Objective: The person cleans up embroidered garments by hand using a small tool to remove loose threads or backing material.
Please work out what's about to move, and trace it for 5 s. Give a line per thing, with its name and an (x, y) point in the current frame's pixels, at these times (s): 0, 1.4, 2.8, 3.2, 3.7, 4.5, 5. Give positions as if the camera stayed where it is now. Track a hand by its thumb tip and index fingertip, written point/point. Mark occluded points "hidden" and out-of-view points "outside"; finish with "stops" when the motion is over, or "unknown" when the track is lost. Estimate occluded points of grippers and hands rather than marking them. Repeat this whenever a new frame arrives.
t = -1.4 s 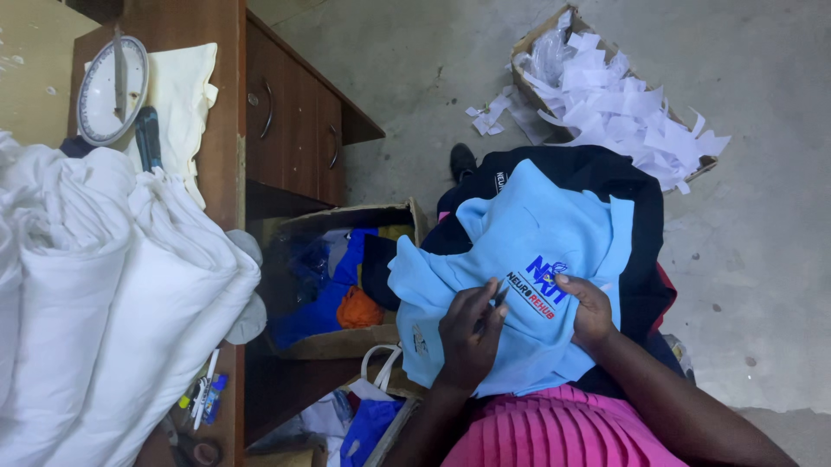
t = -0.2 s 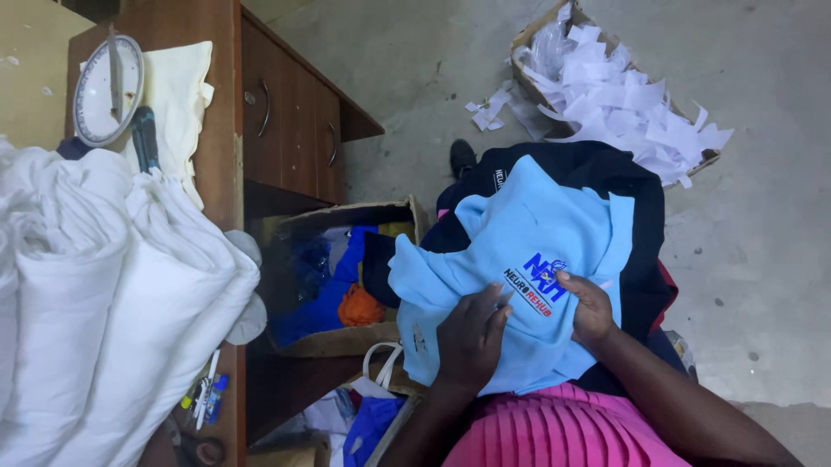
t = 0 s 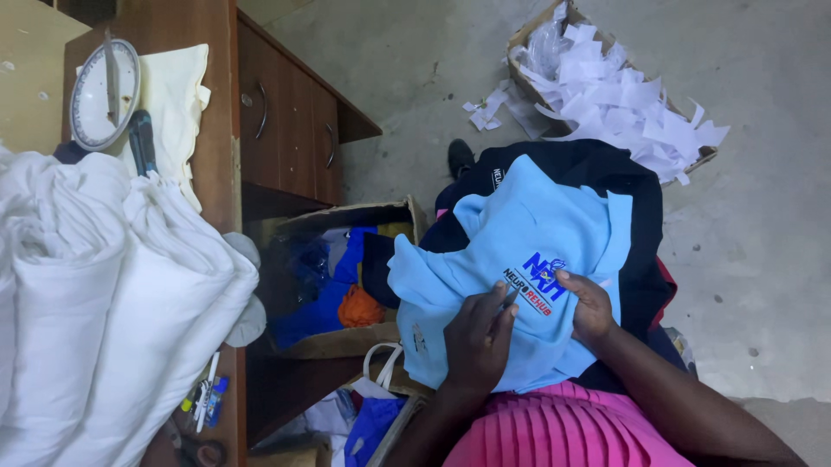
small thread snips: (508, 300) (511, 298) (509, 290) (506, 296) (506, 297) (536, 331) (502, 284)
left hand: (513, 308)/(504, 285) (513, 308)/(507, 282) (511, 302)/(504, 279) (509, 306)/(501, 284) (511, 303)/(503, 286) (541, 344)/(548, 348) (512, 288)/(505, 263)
right hand: (560, 275)/(546, 277) (562, 275)/(545, 276) (562, 275)/(548, 272) (563, 292)/(558, 277) (561, 307)/(565, 284) (575, 266)/(550, 275) (573, 268)/(547, 258)

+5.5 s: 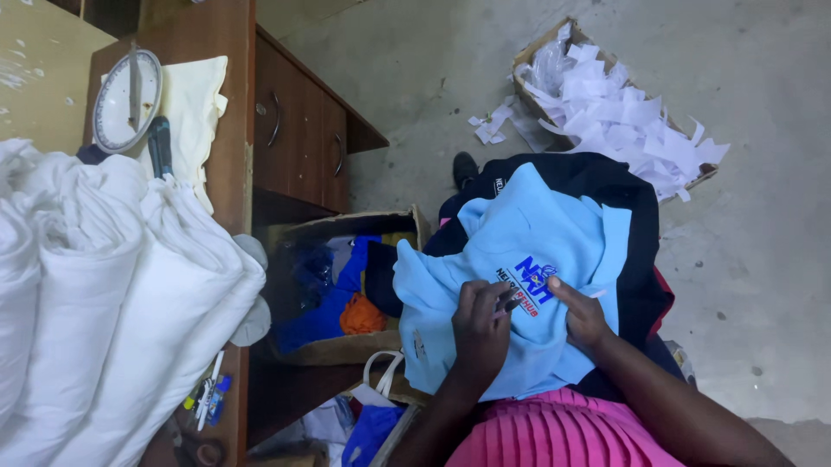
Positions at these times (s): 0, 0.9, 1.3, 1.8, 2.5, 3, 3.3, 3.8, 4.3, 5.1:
small thread snips: (505, 298) (502, 297) (501, 300) (511, 303) (518, 302) (517, 299) (523, 302) (524, 296) (494, 294) (509, 291)
left hand: (513, 295)/(510, 288) (503, 307)/(496, 282) (501, 312)/(493, 282) (518, 311)/(505, 289) (521, 312)/(509, 292) (521, 312)/(510, 290) (527, 308)/(517, 292) (529, 306)/(515, 286) (501, 303)/(484, 282) (511, 282)/(512, 285)
right hand: (570, 292)/(560, 276) (562, 301)/(565, 276) (562, 275)/(543, 272) (550, 318)/(562, 291) (567, 317)/(561, 289) (561, 308)/(560, 284) (560, 314)/(559, 286) (556, 314)/(556, 286) (559, 315)/(560, 288) (565, 306)/(549, 289)

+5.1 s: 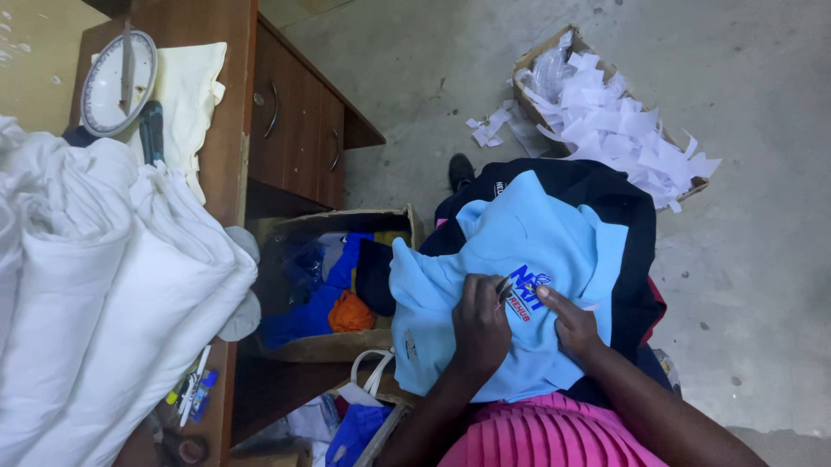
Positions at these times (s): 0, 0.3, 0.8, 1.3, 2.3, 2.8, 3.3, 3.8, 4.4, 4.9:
small thread snips: (504, 293) (517, 306) (503, 303) (503, 297) (504, 299) (502, 300) (503, 298) (498, 292) (499, 296) (545, 361)
left hand: (505, 285)/(506, 287) (525, 309)/(529, 314) (517, 314)/(492, 278) (509, 305)/(496, 280) (509, 309)/(499, 288) (505, 309)/(497, 288) (507, 308)/(499, 287) (500, 304)/(488, 281) (503, 299)/(499, 281) (557, 381)/(567, 358)
right hand: (556, 310)/(540, 293) (550, 314)/(541, 291) (553, 311)/(546, 287) (552, 308)/(552, 284) (553, 283)/(540, 281) (554, 286)/(546, 284) (555, 293)/(546, 286) (557, 285)/(541, 281) (554, 282)/(531, 279) (575, 271)/(540, 271)

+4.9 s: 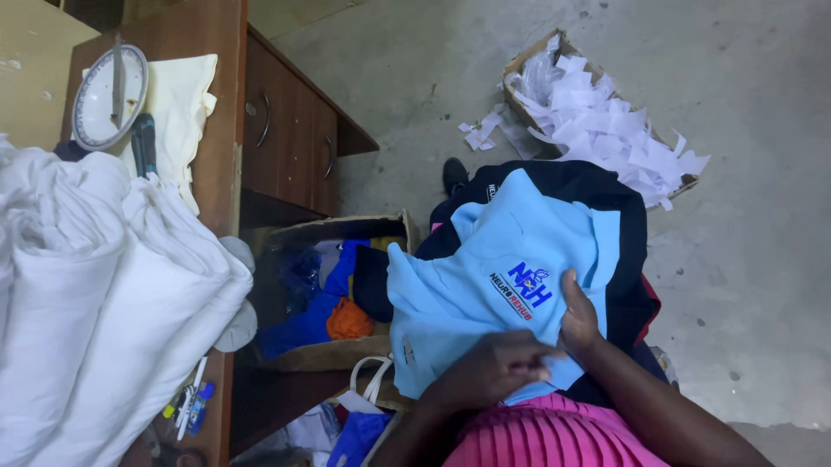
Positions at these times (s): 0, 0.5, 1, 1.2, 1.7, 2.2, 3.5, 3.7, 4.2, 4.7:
small thread snips: (540, 361) (488, 282) (509, 285) (509, 286) (509, 286) (511, 294) (512, 293) (508, 296) (512, 290) (513, 291)
left hand: (552, 380)/(561, 357) (504, 285)/(486, 251) (510, 298)/(500, 272) (510, 300)/(501, 275) (511, 300)/(502, 276) stops
right hand: (568, 270)/(534, 271) (542, 282)/(529, 268) (543, 293)/(540, 270) (547, 268)/(544, 240) (545, 295)/(539, 272) (545, 285)/(541, 262) (535, 295)/(535, 269) (535, 291)/(536, 265) (539, 276)/(540, 254) (541, 276)/(546, 250)

